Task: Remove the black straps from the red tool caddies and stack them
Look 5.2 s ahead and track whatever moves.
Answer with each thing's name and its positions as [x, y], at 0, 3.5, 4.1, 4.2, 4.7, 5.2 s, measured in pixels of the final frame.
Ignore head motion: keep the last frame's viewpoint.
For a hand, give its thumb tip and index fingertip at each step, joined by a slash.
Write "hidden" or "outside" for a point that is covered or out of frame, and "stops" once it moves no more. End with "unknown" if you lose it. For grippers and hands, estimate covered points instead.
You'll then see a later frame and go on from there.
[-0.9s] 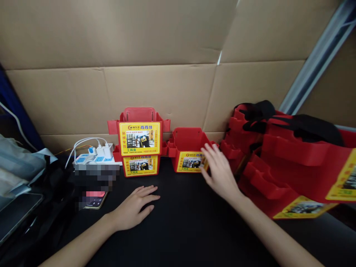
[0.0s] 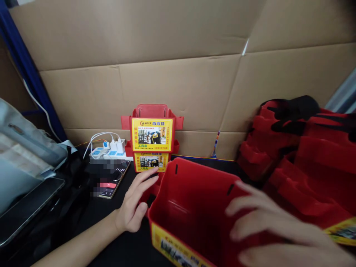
red tool caddy with yellow label: [197, 215] [163, 223] [163, 223] [163, 223] [160, 225] [160, 223]
black webbing strap: hidden [177, 153] [171, 163] [171, 159] [201, 171] [196, 169]
left hand: [145, 202]/[155, 174] [150, 153]/[145, 157] [169, 164]/[165, 166] [170, 161]/[165, 163] [167, 184]/[152, 187] [165, 179]/[151, 180]

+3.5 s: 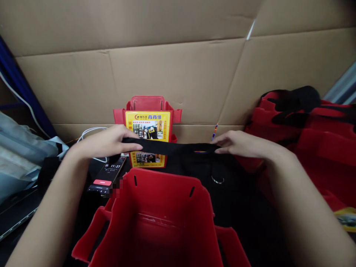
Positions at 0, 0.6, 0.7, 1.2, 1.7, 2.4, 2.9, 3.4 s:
red tool caddy with yellow label: [161, 222] [161, 222] [161, 222] [157, 226] [157, 224] [167, 214] [169, 212] [172, 215]
black webbing strap: [175, 148] [169, 159] [168, 156] [200, 167] [195, 165] [201, 160] [196, 166] [191, 173]
left hand: [145, 150]/[140, 154] [167, 161]/[162, 163] [167, 158]/[163, 160] [164, 184]/[148, 187] [162, 178]/[147, 179] [171, 166]/[161, 171] [172, 164]/[170, 162] [186, 178]/[175, 185]
right hand: [204, 155]/[196, 146] [169, 167]/[158, 151] [165, 163]/[154, 148] [195, 182]/[187, 184] [189, 175]/[183, 179] [193, 164]/[181, 171] [197, 162]/[179, 163] [197, 167]/[181, 166]

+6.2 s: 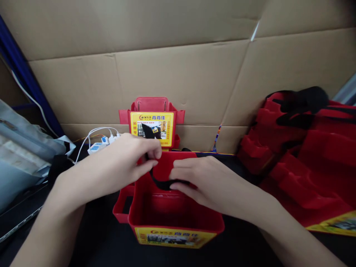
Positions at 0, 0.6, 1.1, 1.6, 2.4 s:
red tool caddy with yellow label: [171, 202] [175, 202] [182, 211] [180, 209] [182, 212]
black webbing strap: [164, 184] [160, 193] [171, 212] [166, 170] [192, 172]
left hand: [153, 157]/[155, 160] [133, 167]/[146, 162] [148, 168]/[152, 165] [143, 149]/[144, 147] [184, 165]/[188, 162]
right hand: [175, 184]/[174, 182] [188, 156]/[177, 153] [191, 161]/[181, 158] [204, 167]/[182, 162] [203, 170]/[197, 160]

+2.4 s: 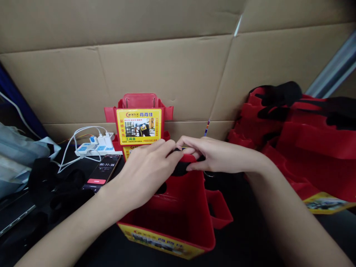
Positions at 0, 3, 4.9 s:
black webbing strap: [179, 168] [161, 179] [139, 195]
right hand: [190, 165]/[183, 156] [183, 185]/[171, 170] [220, 227]/[218, 231]

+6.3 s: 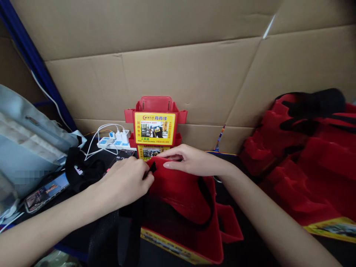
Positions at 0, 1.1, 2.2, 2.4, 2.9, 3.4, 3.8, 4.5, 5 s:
red tool caddy with yellow label: [181, 209] [182, 211] [180, 216] [174, 219] [172, 213] stops
black webbing strap: [172, 215] [192, 226] [183, 200] [176, 182] [173, 191] [182, 160] [175, 162] [174, 176] [174, 177]
left hand: [149, 172]/[141, 183] [157, 158]/[158, 165] [157, 167]/[150, 171] [152, 167]/[151, 171] [155, 160]/[155, 154] [183, 142]/[182, 132] [139, 137]/[143, 132] [171, 139]/[170, 144] [178, 124]/[168, 133]
right hand: [164, 165]/[152, 157] [216, 142]/[212, 143] [172, 158]/[168, 161] [185, 147]/[181, 148] [189, 143]/[182, 143] [192, 130]/[181, 127] [203, 143]/[199, 144] [205, 154]/[214, 152] [226, 131]/[213, 131]

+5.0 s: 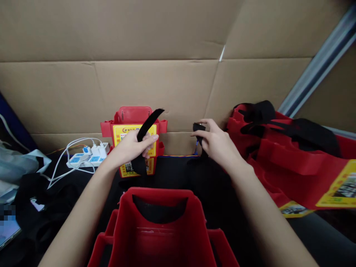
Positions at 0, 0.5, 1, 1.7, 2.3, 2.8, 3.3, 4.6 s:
black webbing strap: [160, 193] [152, 160] [146, 161] [163, 175] [164, 174] [165, 168] [163, 165] [159, 165]
left hand: [159, 136]/[150, 145] [160, 136]/[155, 140] [115, 111]/[108, 116] [159, 165]/[157, 163] [169, 165]/[165, 167] [162, 161]/[160, 159] [157, 162]/[152, 157] [158, 150]/[150, 145]
right hand: [202, 139]/[191, 139] [182, 153]/[174, 139] [192, 190]/[182, 189] [187, 162]/[184, 167] [181, 178]/[173, 177] [179, 154]/[181, 153] [167, 164]/[165, 159] [168, 167]/[166, 164]

